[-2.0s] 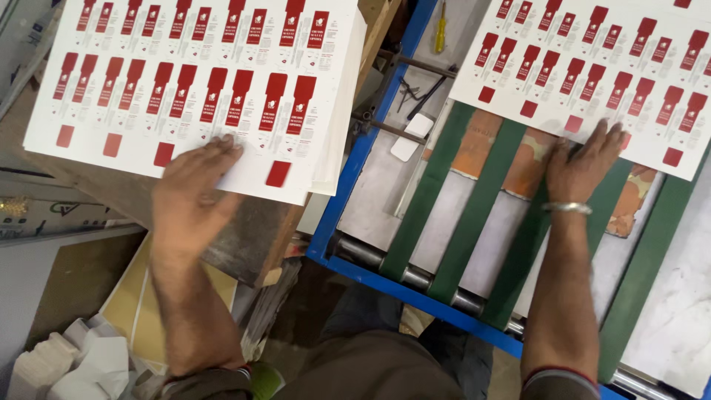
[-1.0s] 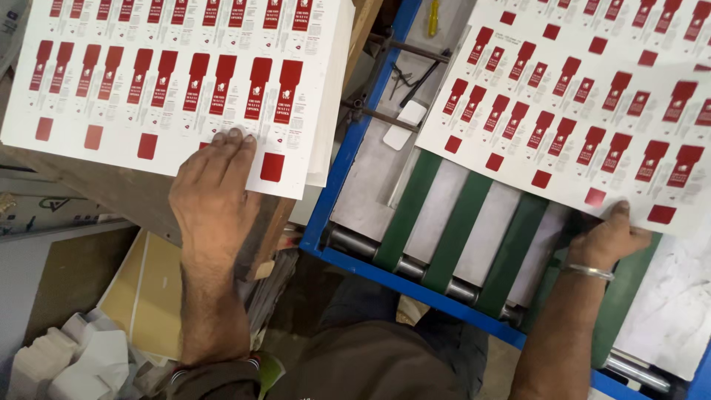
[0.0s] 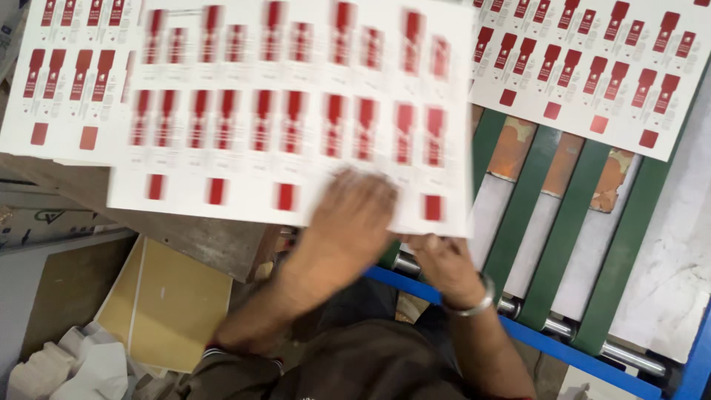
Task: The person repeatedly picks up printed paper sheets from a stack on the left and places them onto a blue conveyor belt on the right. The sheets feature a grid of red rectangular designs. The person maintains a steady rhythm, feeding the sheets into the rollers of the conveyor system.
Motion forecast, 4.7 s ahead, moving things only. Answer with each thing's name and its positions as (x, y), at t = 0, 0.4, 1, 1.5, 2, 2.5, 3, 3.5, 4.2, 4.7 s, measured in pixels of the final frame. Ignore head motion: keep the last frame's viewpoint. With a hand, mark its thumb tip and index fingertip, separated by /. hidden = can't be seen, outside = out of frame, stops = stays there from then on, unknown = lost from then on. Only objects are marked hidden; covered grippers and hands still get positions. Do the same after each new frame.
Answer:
white sheet with red printed designs: (294, 111) (538, 112) (554, 129) (578, 31) (578, 31) (578, 31) (578, 31) (578, 31) hidden hidden
white sheet with red printed designs: (67, 67) (161, 72) (171, 87) (235, 86) (514, 125) (542, 163) (546, 135) (592, 42) stops
white sheet with red printed designs: hidden hidden hidden (42, 73) (42, 73) (157, 76) (155, 75) (167, 70) (488, 120) (542, 152)
left hand: (383, 226)/(389, 189) (266, 176)/(248, 130) (248, 176)/(249, 148) (298, 191)/(302, 156) (296, 179)/(258, 123) (259, 160)/(243, 131) (260, 181)/(247, 135) (242, 149)/(247, 132) (340, 198)/(313, 142) (251, 157)/(244, 125)
right hand: (434, 225)/(426, 188) (595, 193)/(619, 176) (624, 198)/(617, 184) (490, 219)/(482, 196) (561, 208)/(571, 196) (581, 233)/(591, 218) (585, 221)/(575, 215) (472, 207)/(466, 195) (562, 204)/(578, 185) (595, 231)/(606, 218)

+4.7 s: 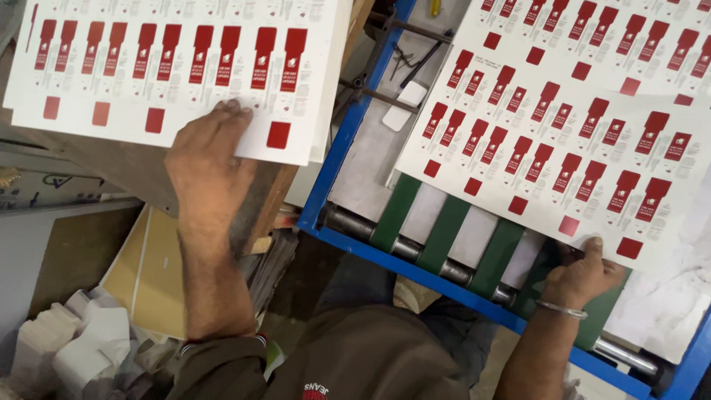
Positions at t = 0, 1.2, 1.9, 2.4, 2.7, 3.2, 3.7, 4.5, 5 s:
white sheet with red printed designs: (550, 156) (420, 116) (420, 116) (420, 116) (420, 116) (420, 116) hidden hidden hidden
white sheet with red printed designs: (167, 50) (346, 97) (534, 175) (525, 163) (522, 146) stops
white sheet with red printed designs: hidden (117, 56) (140, 77) (126, 89) (135, 94) (141, 94) (316, 182) (497, 187) (515, 113)
white sheet with red printed designs: hidden hidden hidden hidden hidden hidden (84, 89) (140, 79) (136, 71)
left hand: (251, 144)/(245, 111) (427, 179)/(441, 153) (252, 136)/(227, 99) (247, 151)/(235, 116) (240, 147)/(243, 120) (232, 137)/(236, 117) (341, 210)/(328, 154) (233, 164)/(228, 126) (207, 158)/(216, 123)
right hand: (597, 238)/(610, 226) (491, 234)/(484, 202) (602, 247)/(617, 240) (612, 229)/(612, 217) (593, 251)/(589, 245) (462, 215)/(459, 199) (506, 194)/(544, 168) (596, 225)/(613, 205) (567, 232)/(567, 227)

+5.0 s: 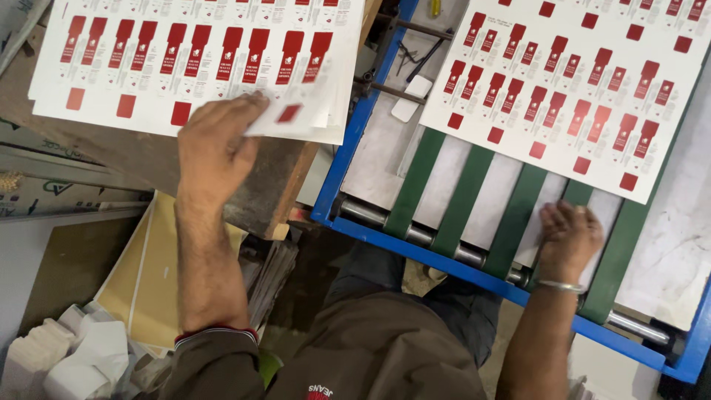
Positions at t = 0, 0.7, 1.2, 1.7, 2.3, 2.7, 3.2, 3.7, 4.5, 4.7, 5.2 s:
white sheet with red printed designs: (194, 50) (526, 101) (541, 145) (569, 45) (569, 45) (569, 45) (569, 45) (569, 45) (569, 45) hidden hidden
white sheet with red printed designs: hidden (186, 48) (198, 50) (194, 51) (376, 107) (557, 154) (530, 161) (562, 43) stops
white sheet with red printed designs: hidden hidden hidden hidden (123, 52) (187, 51) (193, 54) (183, 54) (434, 122) (535, 124) (541, 167)
white sheet with red printed designs: hidden hidden hidden hidden hidden hidden hidden hidden (218, 77) (202, 54) (212, 52)
left hand: (255, 133)/(267, 97) (302, 124)/(275, 68) (271, 116)/(273, 86) (262, 123)/(271, 88) (387, 198)/(373, 135) (288, 113)/(273, 72) (285, 114)/(273, 87) (264, 120)/(269, 87) (275, 134)/(291, 102) (288, 117)/(286, 81) (295, 113)/(288, 76)
right hand: (583, 204)/(581, 201) (583, 193)/(600, 176) (600, 231)/(616, 215) (579, 222)/(573, 217) (497, 186)/(507, 164) (623, 238)/(635, 234) (602, 245)/(609, 227) (592, 244)/(587, 240) (531, 186)/(535, 170) (594, 224)/(605, 206) (591, 262)/(598, 247)

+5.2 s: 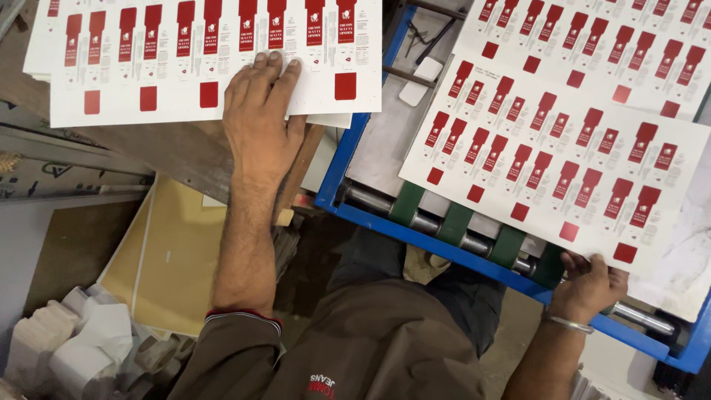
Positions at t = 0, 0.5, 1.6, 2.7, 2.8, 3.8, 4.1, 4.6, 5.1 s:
white sheet with red printed designs: (550, 161) (548, 135) (582, 73) (594, 25) (594, 25) hidden hidden hidden hidden
white sheet with red printed designs: (217, 39) (213, 45) (220, 39) (563, 131) (566, 124) (595, 29) stops
white sheet with red printed designs: hidden hidden hidden (190, 36) (189, 37) (450, 87) (578, 135) (555, 142) (603, 25)
white sheet with red printed designs: hidden hidden hidden hidden hidden (153, 37) (186, 31) stops
left hand: (302, 104)/(295, 65) (304, 110)/(293, 69) (295, 126)/(294, 78) (285, 112)/(283, 79) (287, 115)/(283, 80) (387, 167)/(375, 102) (306, 109)/(279, 60) (295, 111)/(280, 71) (261, 97)/(262, 66)
right hand: (598, 257)/(605, 242) (594, 226)/(585, 217) (525, 134)/(562, 114) (600, 204)/(610, 195) (603, 196)/(608, 187) (544, 169)/(554, 154) (634, 219)/(645, 232) (614, 221)/(624, 207) (602, 218)/(591, 214)

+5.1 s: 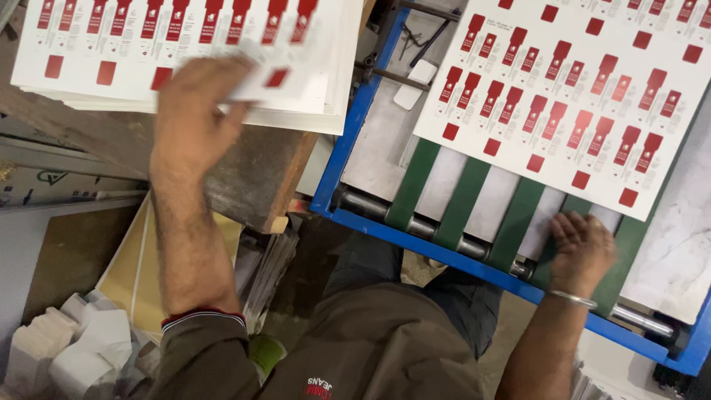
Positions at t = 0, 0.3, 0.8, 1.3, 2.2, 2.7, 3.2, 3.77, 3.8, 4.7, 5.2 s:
white sheet with red printed designs: (178, 36) (295, 57) (534, 100) (550, 158) (579, 35) (579, 35) (579, 35) (579, 35) (579, 35) hidden hidden
white sheet with red printed designs: hidden (65, 36) (65, 36) (184, 39) (168, 41) (402, 99) (559, 163) (545, 144) (545, 142) hidden hidden
white sheet with red printed designs: hidden hidden hidden hidden hidden (118, 48) (176, 45) (177, 49) (177, 49) (568, 62) (567, 18)
white sheet with red printed designs: hidden hidden hidden hidden hidden hidden hidden hidden hidden (181, 26) (198, 16)
left hand: (254, 98)/(254, 67) (375, 163)/(386, 122) (308, 117)/(276, 56) (280, 103)/(268, 70) (260, 88)/(261, 59) (379, 184)/(367, 120) (277, 107)/(262, 67) (277, 107)/(262, 74) stops
right hand: (600, 218)/(590, 214) (482, 195)/(477, 164) (602, 204)/(621, 189) (610, 247)/(617, 248) (562, 218)/(554, 208) (514, 189)/(527, 165) (610, 247)/(616, 242) (605, 224)/(601, 210) (606, 224)/(597, 211) (625, 166)/(641, 149) (635, 130)/(642, 114)

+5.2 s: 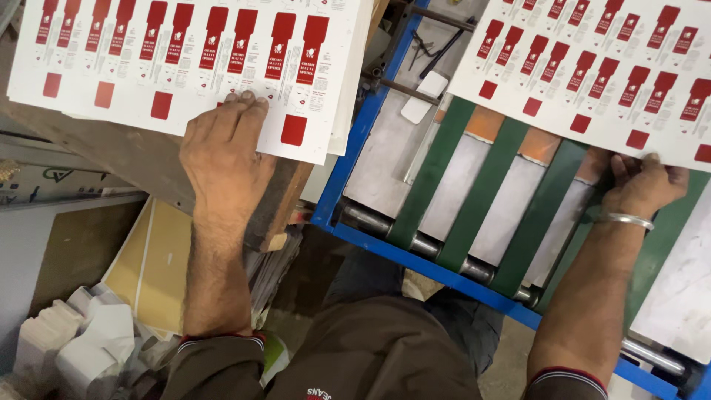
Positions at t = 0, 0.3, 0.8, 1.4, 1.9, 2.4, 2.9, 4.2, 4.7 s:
white sheet with red printed designs: (594, 67) (636, 57) (636, 57) (636, 57) hidden hidden hidden hidden hidden
white sheet with red printed designs: (183, 53) (188, 55) (346, 91) (595, 122) (594, 94) (607, 73) (607, 73) hidden hidden
white sheet with red printed designs: hidden hidden (93, 51) (175, 54) (174, 59) (170, 55) (472, 85) (598, 85) (598, 85)
white sheet with red printed designs: hidden hidden hidden hidden hidden hidden (146, 59) (219, 63) (512, 108)
left hand: (271, 137)/(261, 103) (271, 144)/(261, 107) (441, 229)/(448, 185) (287, 140)/(270, 99) (286, 148)/(268, 104) (226, 101)/(233, 77) (384, 188)/(367, 135) (288, 142)/(296, 100) (344, 165)/(311, 98)
right hand: (657, 153)/(666, 136) (650, 153)/(652, 140) (474, 189)/(479, 158) (662, 200)/(678, 182) (652, 186)/(638, 178) (491, 187)/(480, 165) (564, 165)/(589, 140) (566, 195)/(554, 180) (590, 186)/(609, 167)

